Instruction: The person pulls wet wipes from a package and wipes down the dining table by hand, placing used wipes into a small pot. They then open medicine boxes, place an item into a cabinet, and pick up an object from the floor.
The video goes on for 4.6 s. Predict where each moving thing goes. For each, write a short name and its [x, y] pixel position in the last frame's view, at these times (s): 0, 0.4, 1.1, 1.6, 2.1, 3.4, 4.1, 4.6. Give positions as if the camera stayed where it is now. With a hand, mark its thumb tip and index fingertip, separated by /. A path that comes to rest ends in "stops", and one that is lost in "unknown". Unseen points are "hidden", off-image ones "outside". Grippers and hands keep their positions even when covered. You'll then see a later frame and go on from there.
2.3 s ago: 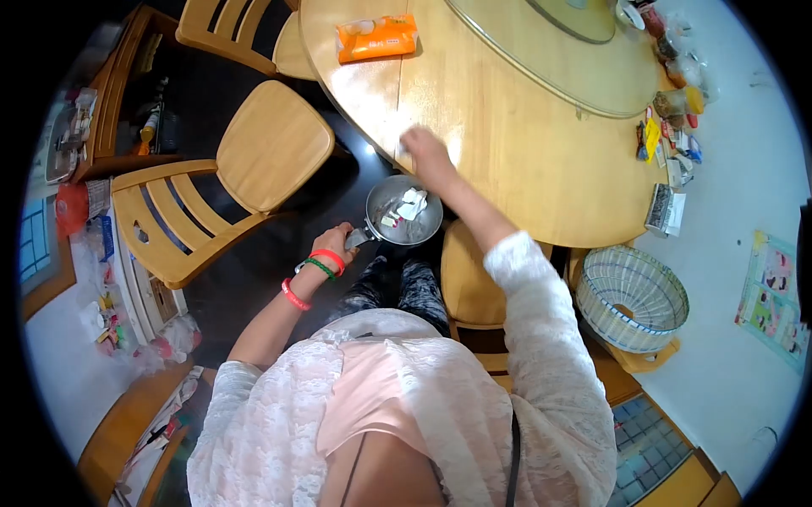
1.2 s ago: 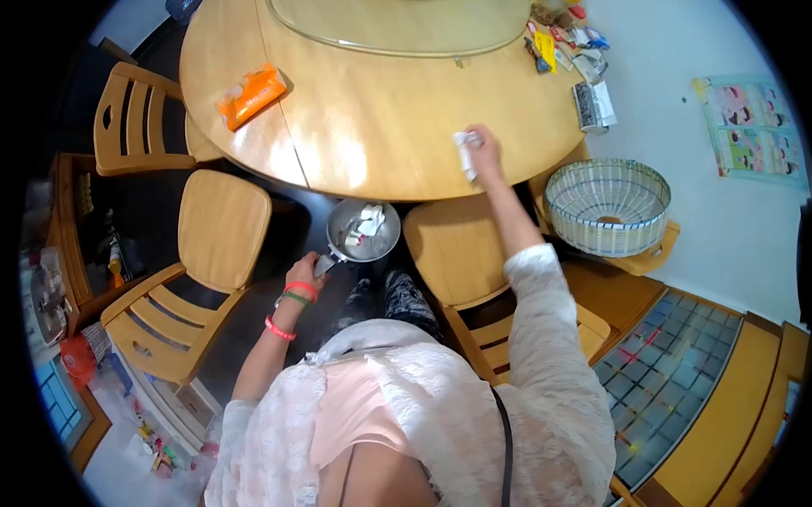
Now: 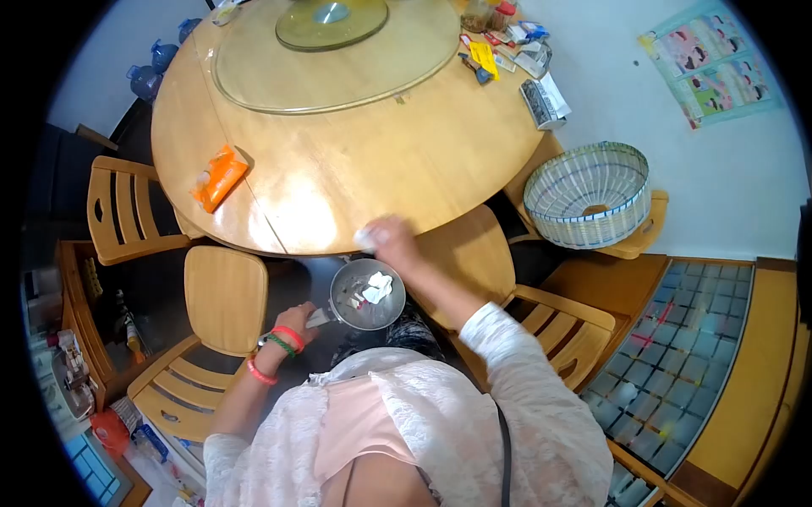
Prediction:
small metal saucepan: [367, 294] [376, 253] [352, 158] [360, 160] stops
white wet wipe: [364, 238] [511, 161] [504, 118] [498, 93] [499, 100] stops
jar with yellow lid: [476, 15] [476, 15] [476, 15] [476, 15] [476, 15] [486, 3] stops
left hand: [317, 330]/[314, 312] [325, 308]/[318, 289] [329, 212]/[320, 201] [341, 189]/[315, 158] [417, 95]/[409, 85] [492, 0]/outside [512, 19]/[513, 17] [543, 102]/[560, 94]
right hand: [373, 236]/[369, 232] [511, 163]/[515, 157] [514, 104]/[516, 103] [499, 95]/[500, 92] [502, 106]/[502, 102] stops

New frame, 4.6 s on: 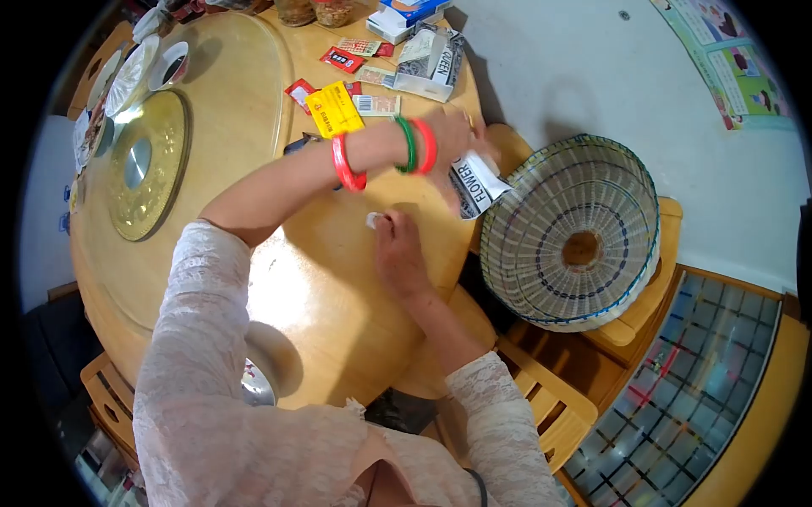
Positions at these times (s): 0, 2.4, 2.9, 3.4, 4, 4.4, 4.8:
Flower Queen tissue pack: [475, 181] [293, 37] stops
yellow packet: [334, 109] [334, 109] [334, 109] [334, 109] [306, 126] [317, 226] [317, 226]
dark blue snack wrapper: [302, 144] [302, 144] [302, 144] [302, 144] [333, 187] [292, 257] [292, 257]
beige sachet with barcode: [376, 105] [376, 105] [376, 105] [376, 105] [381, 127] [344, 145] [305, 160]

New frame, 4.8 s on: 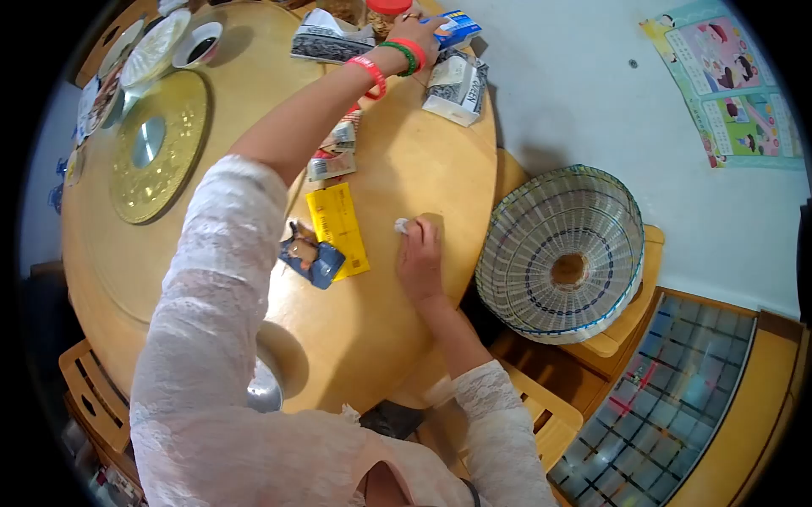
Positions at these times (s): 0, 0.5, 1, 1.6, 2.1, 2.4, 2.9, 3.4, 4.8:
white wet wipe: [401, 226] [402, 223] [378, 288] [391, 299] [402, 308] stops
blue and orange medicine box: [454, 28] [436, 31] [340, 228] outside outside outside outside outside outside
white and teal medicine box: [432, 48] [443, 49] [364, 233] outside outside outside outside outside outside
left hand: [434, 56]/[441, 24] [436, 57]/[435, 29] [326, 295]/[307, 215] outside unknown
right hand: [407, 234]/[408, 225] [410, 236]/[409, 224] [379, 299]/[388, 280] outside outside outside outside outside outside

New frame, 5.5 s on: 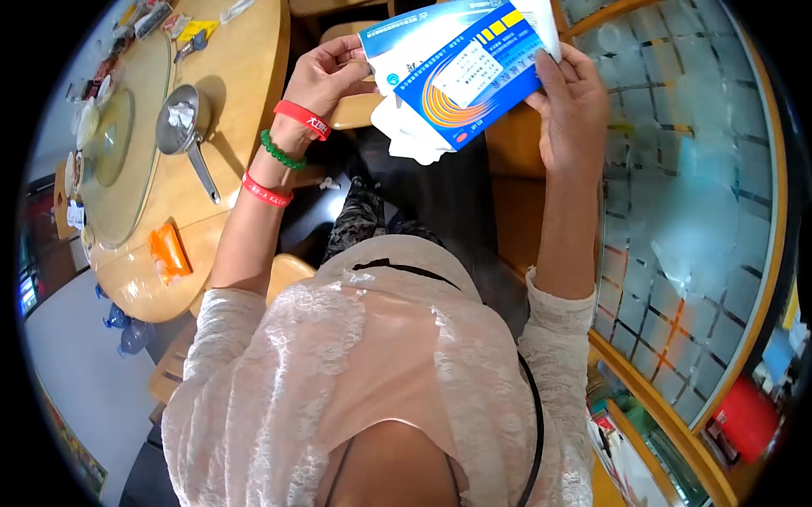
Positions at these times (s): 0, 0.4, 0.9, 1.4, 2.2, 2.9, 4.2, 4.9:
blue and orange medicine box: [469, 79] [449, 107] [408, 68] [366, 34] [445, 96] [514, 220] [495, 288] [528, 244]
white and teal medicine box: [419, 44] [383, 79] [270, 33] [210, 4] [370, 34] [491, 116] [462, 197] [512, 193]
left hand: [365, 63]/[373, 42] [329, 91]/[339, 60] [291, 68]/[250, 23] [239, 27]/[184, 5] [330, 54]/[288, 34] [368, 111]/[358, 33] [326, 139]/[381, 123] [433, 214]/[471, 111]
right hand: [540, 55]/[548, 46] [480, 85]/[463, 79] [398, 50]/[379, 52] outside [500, 50]/[483, 35] [589, 185]/[582, 136] [567, 260]/[568, 212] [601, 229]/[583, 191]

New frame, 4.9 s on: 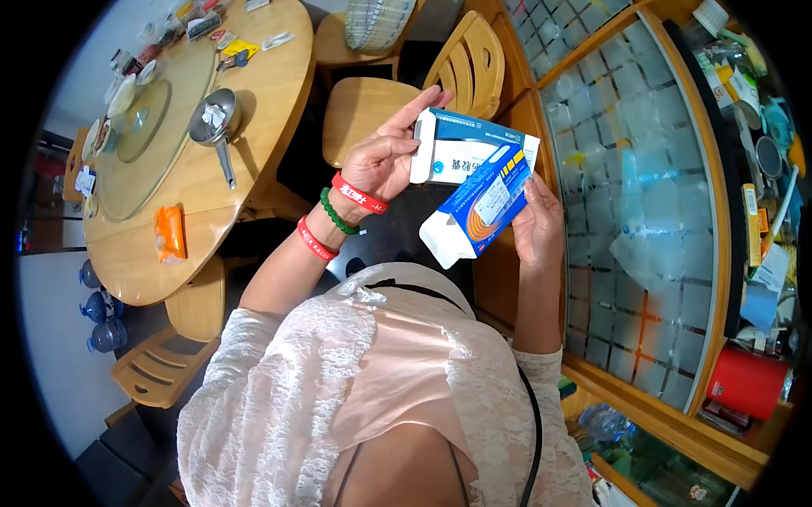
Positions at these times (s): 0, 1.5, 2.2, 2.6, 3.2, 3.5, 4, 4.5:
blue and orange medicine box: [482, 203] [500, 209] [529, 230] [502, 236] [575, 303] [579, 305] [495, 220] [414, 189]
white and teal medicine box: [463, 147] [454, 183] [440, 118] [460, 119] [572, 174] [600, 186] [784, 243] [772, 235]
left hand: [412, 132]/[437, 93] [440, 149]/[445, 145] [448, 132]/[445, 114] [466, 134]/[463, 115] [573, 185]/[575, 183] [600, 305]/[604, 276] [512, 208]/[518, 214] [418, 169]/[434, 172]
right hand: [534, 182]/[520, 163] [523, 165]/[512, 143] [538, 180]/[520, 178] [531, 158]/[525, 145] [608, 229]/[602, 216] [629, 245]/[622, 234] [790, 290]/[781, 289] [780, 258]/[782, 267]

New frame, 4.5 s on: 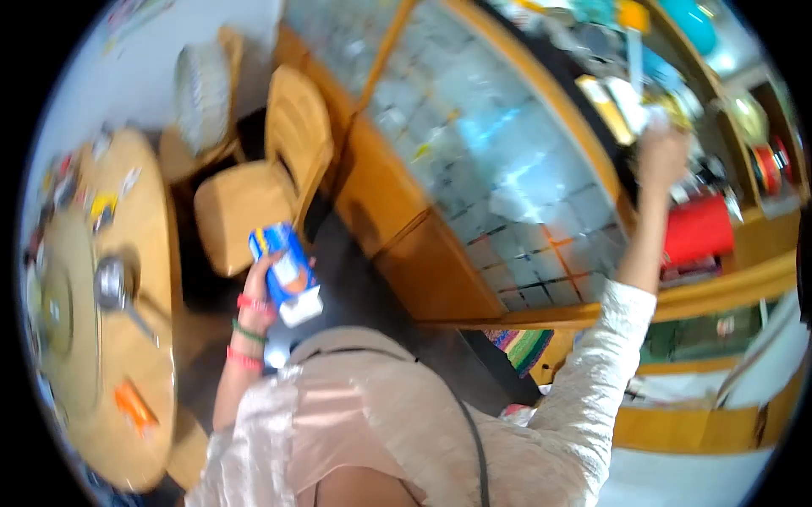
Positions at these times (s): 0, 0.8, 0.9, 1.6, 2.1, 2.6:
blue and orange medicine box: [285, 270] [296, 295] [297, 293] [313, 311] [314, 308] [313, 316]
crumpled paper scrap: hidden [224, 311] [224, 311] [248, 327] hidden hidden
left hand: [278, 253]/[294, 245] [283, 292]/[286, 292] [276, 295]/[280, 294] [258, 330]/[252, 325] [292, 312]/[290, 309] [293, 335]/[289, 332]
right hand: [650, 118]/[658, 122] [292, 289]/[288, 286] [295, 285]/[290, 282] [308, 301]/[310, 305] [308, 296]/[311, 301] [308, 306]/[309, 311]

